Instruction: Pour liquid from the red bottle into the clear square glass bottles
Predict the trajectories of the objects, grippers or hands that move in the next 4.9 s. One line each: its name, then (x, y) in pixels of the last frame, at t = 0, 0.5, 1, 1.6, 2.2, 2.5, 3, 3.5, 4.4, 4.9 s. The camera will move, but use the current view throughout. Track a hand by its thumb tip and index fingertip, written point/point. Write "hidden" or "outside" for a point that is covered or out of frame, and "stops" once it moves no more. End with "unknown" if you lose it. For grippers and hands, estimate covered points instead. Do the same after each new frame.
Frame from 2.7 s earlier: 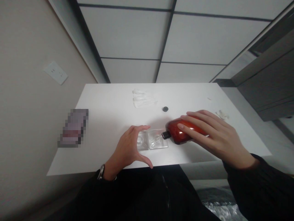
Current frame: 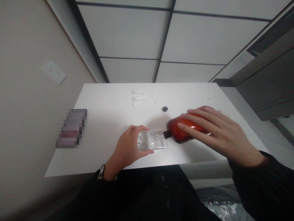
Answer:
red bottle: (191, 126) (191, 126) (192, 125) (193, 124) (194, 122) (193, 122) (192, 121) (189, 121) (186, 121) (184, 121)
right hand: (196, 125)/(179, 125) (197, 125)/(180, 124) (198, 124)/(180, 124) (202, 123)/(179, 124) (202, 123)/(179, 124) (203, 123)/(177, 126) (202, 122)/(175, 127) (199, 122)/(172, 128) (194, 122)/(171, 126) (194, 123)/(170, 127)

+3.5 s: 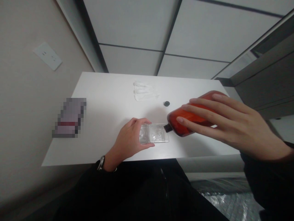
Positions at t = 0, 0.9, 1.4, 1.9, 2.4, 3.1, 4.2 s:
red bottle: (195, 115) (192, 114) (190, 115) (190, 115) (189, 114) (185, 117) (177, 120)
right hand: (204, 117)/(177, 121) (200, 117)/(176, 119) (200, 117)/(175, 121) (201, 116)/(174, 121) (198, 118)/(172, 122) (197, 117)/(170, 123) (183, 117)/(165, 121)

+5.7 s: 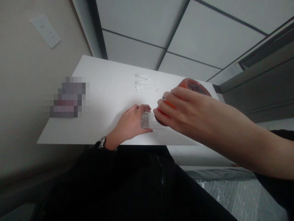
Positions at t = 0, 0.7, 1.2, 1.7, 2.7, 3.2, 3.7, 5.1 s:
red bottle: (181, 103) (180, 103) (180, 103) (179, 107) (177, 113) (170, 101) stops
black bottle cap: (165, 97) (165, 97) (165, 97) (165, 97) (165, 97) hidden hidden (178, 88)
clear square glass bottle: (145, 120) (145, 120) (145, 120) (145, 120) (139, 114) (137, 102) (138, 98) (136, 101)
clear square glass bottle: (155, 123) (155, 123) (155, 123) (155, 123) (150, 116) (148, 106) (149, 101) (150, 103)
left hand: (149, 130)/(150, 111) (151, 130)/(153, 121) (151, 130)/(152, 116) (150, 130)/(150, 114) (145, 123)/(147, 107) (145, 110)/(145, 95) (149, 106)/(147, 91) (140, 81)/(143, 90)

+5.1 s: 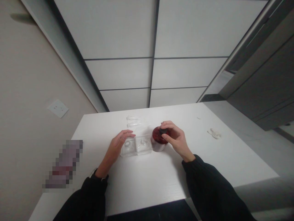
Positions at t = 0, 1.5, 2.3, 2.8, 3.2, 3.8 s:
left hand: (126, 133)/(134, 137) (164, 132)/(170, 130) (168, 131)/(172, 134) (167, 130)/(168, 128) (165, 132)/(163, 133) (134, 126)/(134, 121)
right hand: (161, 135)/(162, 131) (163, 139)/(156, 128) (163, 139)/(157, 129) (162, 139)/(157, 129) (163, 141)/(158, 130) (164, 142)/(157, 129)

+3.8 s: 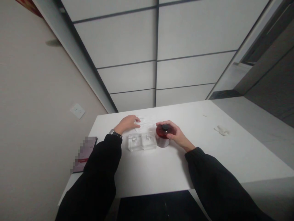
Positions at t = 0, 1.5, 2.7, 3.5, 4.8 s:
white pump head with tube: (137, 123) (131, 128) (132, 136) (133, 138) (134, 138)
left hand: (141, 124)/(140, 119) (131, 129)/(134, 126) (134, 142)/(138, 129) (137, 141)/(135, 134) (137, 140)/(137, 136)

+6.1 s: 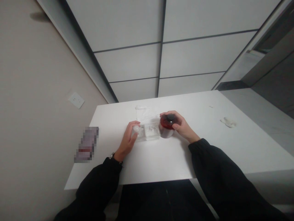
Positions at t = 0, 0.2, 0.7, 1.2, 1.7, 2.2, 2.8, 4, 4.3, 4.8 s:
white pump head with tube: (140, 107) (140, 107) (140, 107) (140, 107) (140, 107) (140, 107) (138, 107) (152, 120) (151, 123) (152, 123)
left hand: (139, 132)/(139, 127) (139, 131)/(138, 126) (139, 131)/(137, 127) (139, 130)/(137, 127) (141, 130)/(137, 127) (140, 134)/(138, 125) (141, 108)/(140, 104) (150, 128)/(155, 122) (152, 129)/(154, 123) (154, 129)/(151, 114)

